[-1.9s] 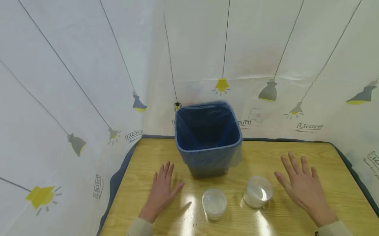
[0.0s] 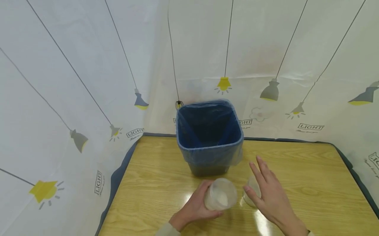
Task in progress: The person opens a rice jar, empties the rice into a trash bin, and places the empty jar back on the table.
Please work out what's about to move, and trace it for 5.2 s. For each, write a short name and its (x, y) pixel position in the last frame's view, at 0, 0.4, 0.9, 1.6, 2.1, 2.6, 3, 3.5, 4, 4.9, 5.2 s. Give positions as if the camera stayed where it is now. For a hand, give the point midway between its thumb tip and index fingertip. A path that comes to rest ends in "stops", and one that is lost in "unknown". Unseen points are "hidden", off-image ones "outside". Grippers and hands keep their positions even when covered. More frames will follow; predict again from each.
clear plastic rice jar: (220, 195) (224, 192) (224, 189) (225, 188) (226, 187) (227, 190) (227, 191) (226, 195) (224, 197) (226, 187) (226, 187)
clear round jar lid: (223, 193) (231, 188) (232, 184) (236, 183) (236, 182) (237, 185) (237, 187) (237, 190) (235, 193) (237, 182) (238, 183)
left hand: (219, 194) (223, 188) (224, 186) (224, 184) (225, 183) (227, 186) (229, 187) (228, 189) (226, 193) (225, 184) (224, 184)
right hand: (244, 171) (238, 170) (226, 175) (230, 171) (229, 169) (231, 173) (231, 177) (229, 183) (229, 189) (233, 174) (232, 177)

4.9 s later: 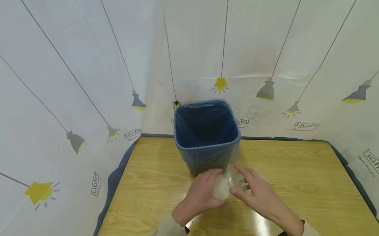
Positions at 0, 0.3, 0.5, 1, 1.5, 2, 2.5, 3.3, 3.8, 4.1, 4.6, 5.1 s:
clear plastic rice jar: (224, 186) (224, 186) (224, 187) (223, 190) (223, 189) (223, 184) (223, 186) (223, 184) (222, 185) (222, 186) (215, 177) (202, 163)
clear round jar lid: (235, 181) (235, 182) (236, 183) (234, 187) (234, 185) (236, 180) (235, 183) (235, 178) (235, 181) (237, 183) (248, 174) (256, 173)
left hand: (223, 183) (222, 183) (223, 184) (223, 187) (223, 185) (222, 181) (223, 183) (222, 181) (222, 181) (222, 182) (212, 175) (202, 163)
right hand: (231, 173) (230, 175) (230, 178) (230, 185) (231, 185) (230, 174) (230, 180) (232, 171) (230, 176) (232, 179) (245, 168) (253, 166)

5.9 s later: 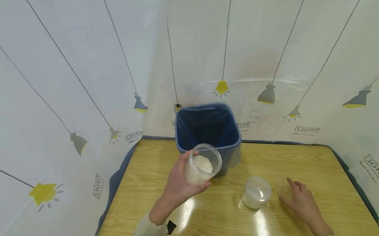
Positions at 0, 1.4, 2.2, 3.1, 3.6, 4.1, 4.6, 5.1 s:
clear plastic rice jar: (202, 165) (189, 140) (179, 128) (190, 127) (192, 129) stops
blue trash bin with liner: (208, 140) (208, 140) (209, 142) (218, 145) stops
left hand: (203, 164) (188, 141) (177, 129) (188, 126) stops
right hand: (280, 183) (250, 144) (234, 135) (246, 138) (246, 136) (247, 140) stops

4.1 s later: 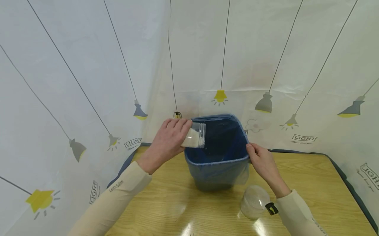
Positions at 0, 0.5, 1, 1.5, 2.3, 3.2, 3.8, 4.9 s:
clear plastic rice jar: (191, 135) (192, 135) (192, 136) (193, 136) (195, 136) (196, 137) (198, 138) (201, 138)

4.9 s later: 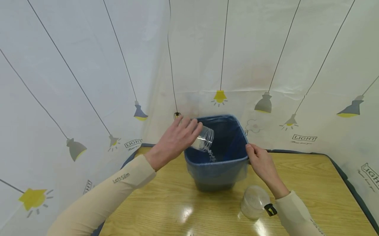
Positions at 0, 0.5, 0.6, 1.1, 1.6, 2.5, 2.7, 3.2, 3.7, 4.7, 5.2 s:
clear plastic rice jar: (201, 138) (205, 139) (205, 140) (204, 139) (202, 140) (200, 139) (198, 137) (168, 138) (158, 165) (164, 184) (164, 184)
left hand: (194, 128) (199, 127) (200, 128) (201, 129) (198, 130) (194, 131) (192, 131) (170, 138) (163, 163) (164, 183) (157, 179)
right hand: (244, 147) (243, 145) (243, 146) (244, 145) (244, 145) (242, 146) (242, 147) (242, 144) (242, 144) (243, 143) (255, 147)

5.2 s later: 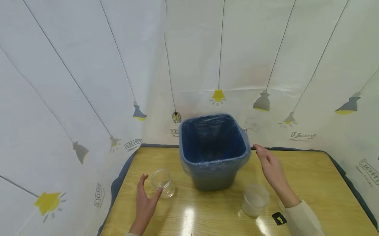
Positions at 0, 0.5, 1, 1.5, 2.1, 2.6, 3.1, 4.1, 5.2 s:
clear plastic rice jar with lid: (255, 200) (255, 200) (255, 200) (253, 199) (247, 199) (240, 197) (238, 195) (231, 197) (230, 201)
left hand: (156, 178) (181, 181) (201, 194) (205, 196) (208, 196) (229, 199) (234, 195) (228, 194) (229, 198)
right hand: (253, 145) (273, 166) (258, 180) (247, 187) (247, 184) (243, 181) (239, 181) (233, 179) (227, 187)

